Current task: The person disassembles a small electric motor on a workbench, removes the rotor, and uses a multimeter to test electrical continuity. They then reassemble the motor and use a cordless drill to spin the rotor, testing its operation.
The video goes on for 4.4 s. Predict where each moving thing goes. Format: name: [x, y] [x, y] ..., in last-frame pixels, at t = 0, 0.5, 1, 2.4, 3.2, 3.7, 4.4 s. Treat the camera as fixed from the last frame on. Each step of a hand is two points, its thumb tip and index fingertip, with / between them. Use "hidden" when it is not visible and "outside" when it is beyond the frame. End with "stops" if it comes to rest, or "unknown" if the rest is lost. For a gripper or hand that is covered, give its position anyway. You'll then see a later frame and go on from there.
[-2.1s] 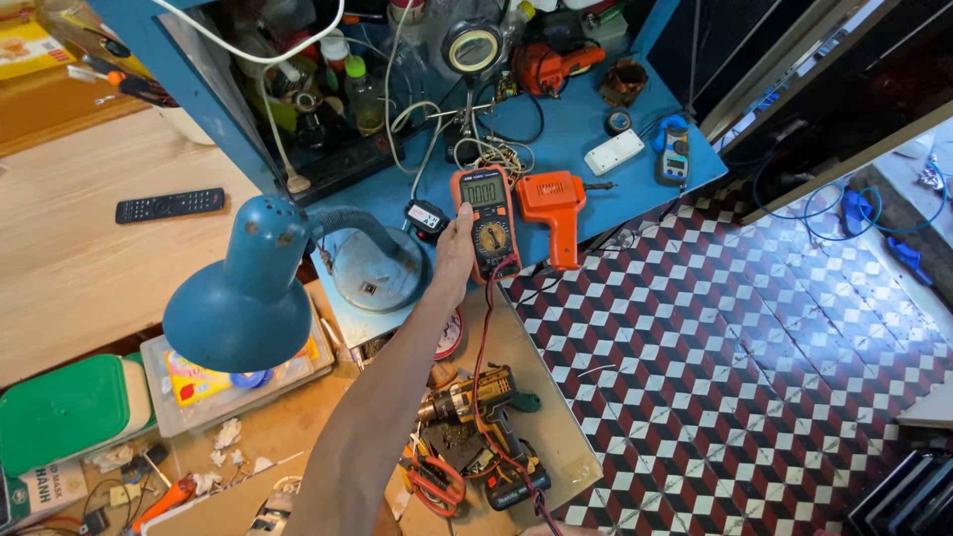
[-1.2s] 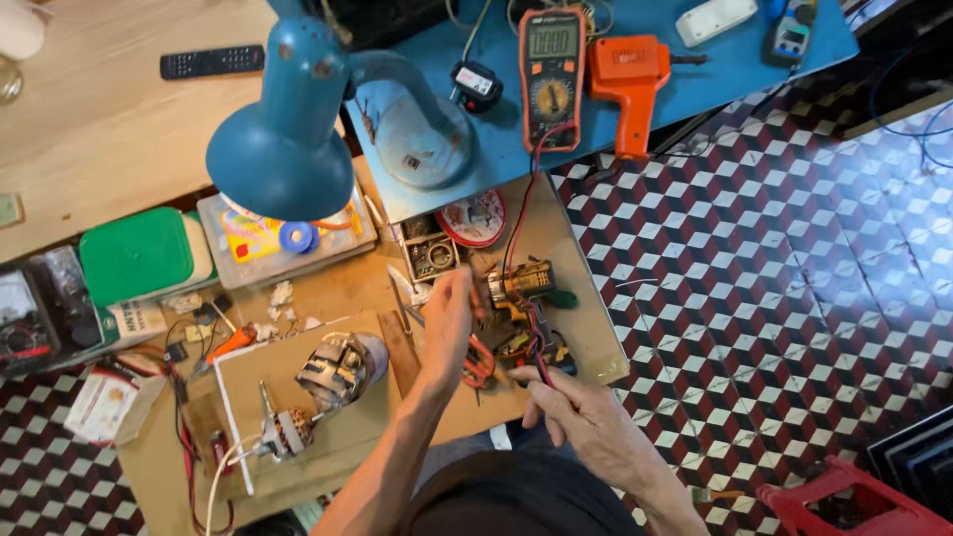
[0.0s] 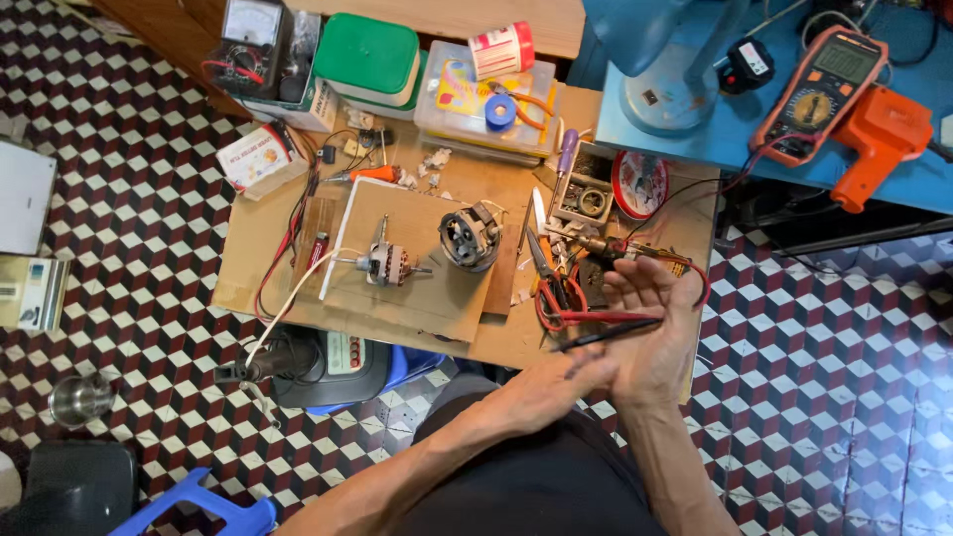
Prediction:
red test probe: [614, 316] [556, 296] [593, 282] [530, 210] [507, 215] [508, 212] [513, 267]
black test probe: [608, 333] [535, 291] [581, 276] [521, 209] [494, 224] [494, 220] [490, 237]
left hand: [606, 359]/[609, 370] [556, 291]/[569, 288] [477, 212]/[486, 185] [495, 214]/[499, 213] [487, 207]/[486, 206] [485, 202]/[490, 204] [487, 196]/[489, 205]
right hand: [691, 286]/[645, 273] [586, 325]/[591, 298] [571, 288]/[567, 270] [509, 212]/[510, 229] [499, 218]/[500, 226] [500, 213]/[501, 223] [512, 253]/[503, 251]

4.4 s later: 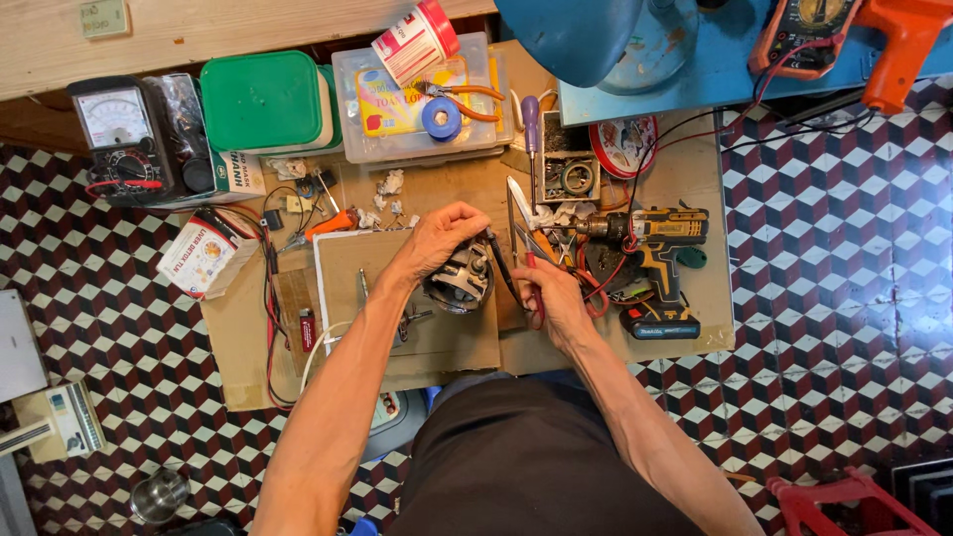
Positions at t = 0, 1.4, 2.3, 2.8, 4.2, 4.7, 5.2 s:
red test probe: [533, 280] [536, 249] [521, 259] [522, 257] [528, 272] stops
black test probe: [500, 264] [492, 265] [493, 263] [491, 261] [495, 238] stops
left hand: [482, 221]/[486, 225] [483, 220]/[486, 227] [481, 219]/[484, 224] [480, 218]/[487, 224] [471, 207]/[478, 212] [472, 204]/[473, 205] [469, 205]/[469, 206]
right hand: [528, 268]/[515, 263] [532, 209]/[513, 219] [516, 234]/[506, 221] [518, 231]/[508, 219] [523, 239]/[513, 235] stops

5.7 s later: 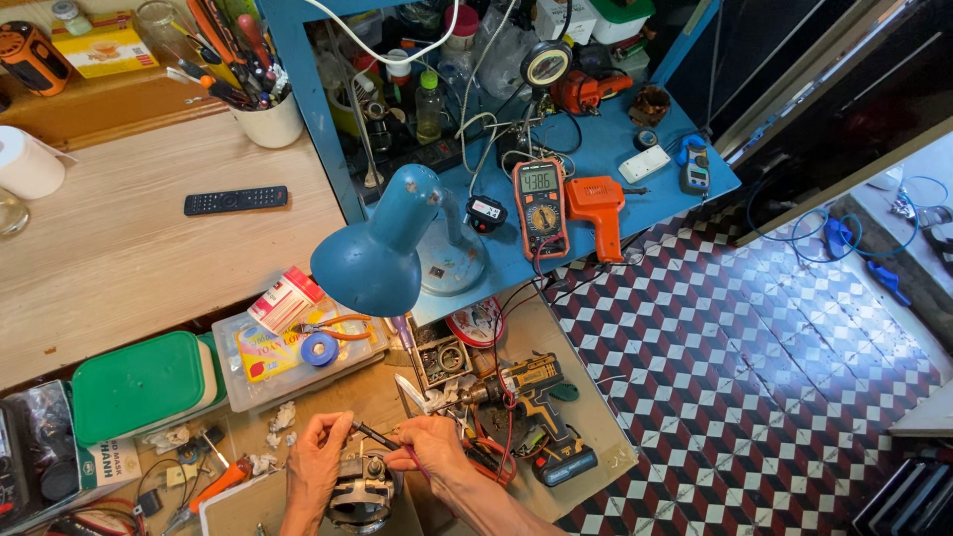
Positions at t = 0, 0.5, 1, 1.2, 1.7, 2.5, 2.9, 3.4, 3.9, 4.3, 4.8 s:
right hand: [403, 430]/[395, 432] [401, 433]/[395, 433] [402, 432]/[396, 431] [402, 432]/[396, 431] [403, 433]/[396, 431] [402, 432]/[396, 430] [402, 431]/[395, 431] [402, 431]/[394, 430] [400, 432]/[393, 432] [400, 429]/[396, 429] [398, 450]/[398, 438]

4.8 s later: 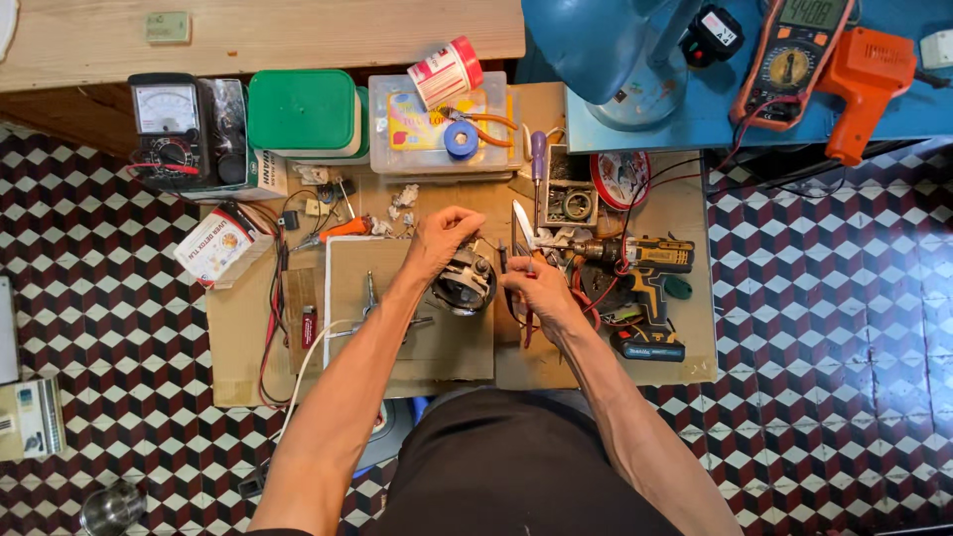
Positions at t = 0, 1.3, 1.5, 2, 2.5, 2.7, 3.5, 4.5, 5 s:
red test probe: [529, 305] hidden hidden hidden [520, 287] stops
yellow and black cordless drill: [652, 264] [652, 264] [652, 264] [652, 264] [652, 264] [652, 264] [652, 264] [661, 263] [747, 315]
left hand: [476, 220]/[478, 222] [480, 287]/[443, 254] [481, 288]/[444, 254] [481, 288]/[444, 254] [482, 287]/[444, 255] [482, 286]/[445, 253] [482, 287]/[445, 257] [484, 284]/[449, 252] [488, 283]/[447, 249]
right hand: [504, 282]/[505, 272] [473, 247]/[467, 240] [472, 245]/[466, 244] [476, 241]/[469, 242] [517, 230]/[509, 232] [501, 245]/[490, 247] [502, 212]/[500, 207] [648, 301]/[676, 288] [738, 359]/[787, 336]

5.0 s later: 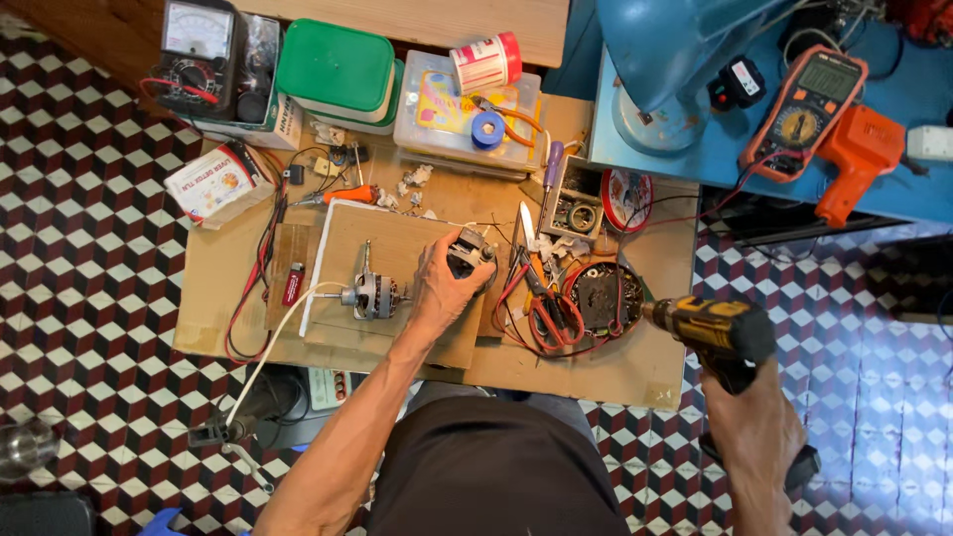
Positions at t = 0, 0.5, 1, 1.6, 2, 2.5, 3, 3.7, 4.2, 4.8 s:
open round motor housing with stator: [468, 258] [485, 262] [489, 260] [482, 258] [481, 258] [482, 257] [482, 257] [479, 262] [467, 269] [467, 269]
yellow and black cordless drill: [721, 333] [802, 312] [680, 277] [638, 237] [634, 232] [637, 230] [622, 195] [628, 195] [640, 204] [652, 213]
left hand: [489, 265]/[455, 226] [494, 279]/[478, 230] [508, 285]/[489, 231] [502, 272]/[484, 233] [498, 270]/[483, 232] [499, 270]/[484, 233] [500, 273]/[485, 234] [493, 254]/[478, 236] [483, 240]/[474, 242] [483, 238]/[477, 239]
right hand: [708, 371]/[753, 357] [722, 331]/[711, 308] [629, 307]/[625, 281] [597, 276]/[594, 255] [595, 274]/[595, 249] [595, 273]/[593, 251] [585, 244]/[584, 228] [582, 245]/[584, 235] [588, 249]/[585, 238] [590, 257]/[583, 240]

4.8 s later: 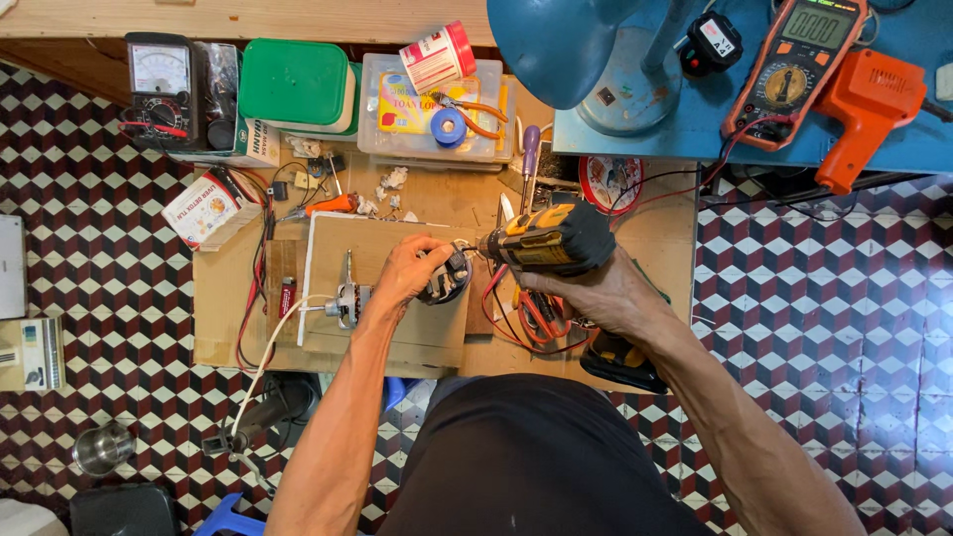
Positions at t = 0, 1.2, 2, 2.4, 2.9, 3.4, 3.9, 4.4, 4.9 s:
yellow and black cordless drill: [555, 243] [730, 342] [646, 276] [642, 277] [615, 272] [608, 266] [650, 309] [638, 319] [636, 321]
small black capacitor with wires: [454, 259] [475, 277] [338, 224] [294, 126] [283, 93] stops
left hand: [447, 249]/[444, 248] [460, 273]/[461, 265] [318, 231]/[317, 225] [276, 122]/[284, 124] [438, 221]/[459, 219] [436, 228]/[441, 223] [412, 241]/[417, 236] [425, 242]/[432, 240] [421, 252]/[437, 237]
right hand: [520, 282]/[522, 257] [702, 350]/[690, 333] [630, 296]/[615, 273] [621, 291]/[605, 269] [593, 287]/[580, 264] [581, 288]/[568, 269] [614, 328]/[613, 315] [605, 338]/[601, 324] [600, 337]/[596, 322]

